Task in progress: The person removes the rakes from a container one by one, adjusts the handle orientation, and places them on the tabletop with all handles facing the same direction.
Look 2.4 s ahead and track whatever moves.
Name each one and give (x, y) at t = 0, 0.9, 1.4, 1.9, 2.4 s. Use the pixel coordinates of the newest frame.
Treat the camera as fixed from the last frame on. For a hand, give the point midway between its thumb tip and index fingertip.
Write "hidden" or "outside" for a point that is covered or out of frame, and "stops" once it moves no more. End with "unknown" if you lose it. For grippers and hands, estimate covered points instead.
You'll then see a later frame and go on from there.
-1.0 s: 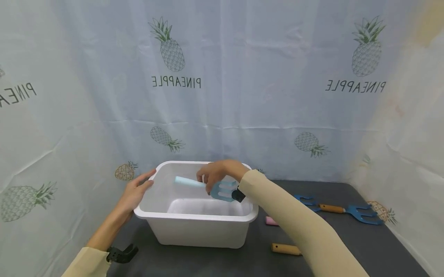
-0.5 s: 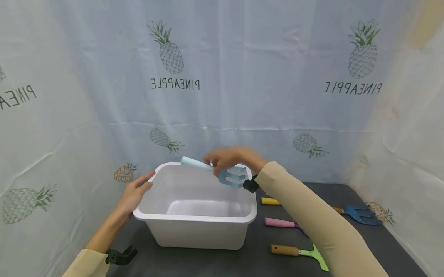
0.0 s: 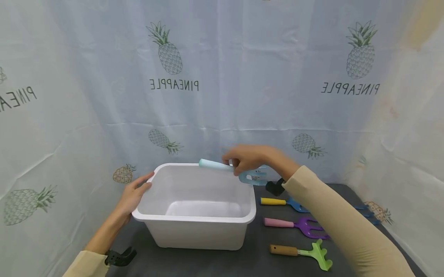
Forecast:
light blue hand rake: (234, 170) (294, 183) (331, 200) (354, 218) hidden
right hand: (231, 174) (291, 188) (327, 205) (348, 221) unknown

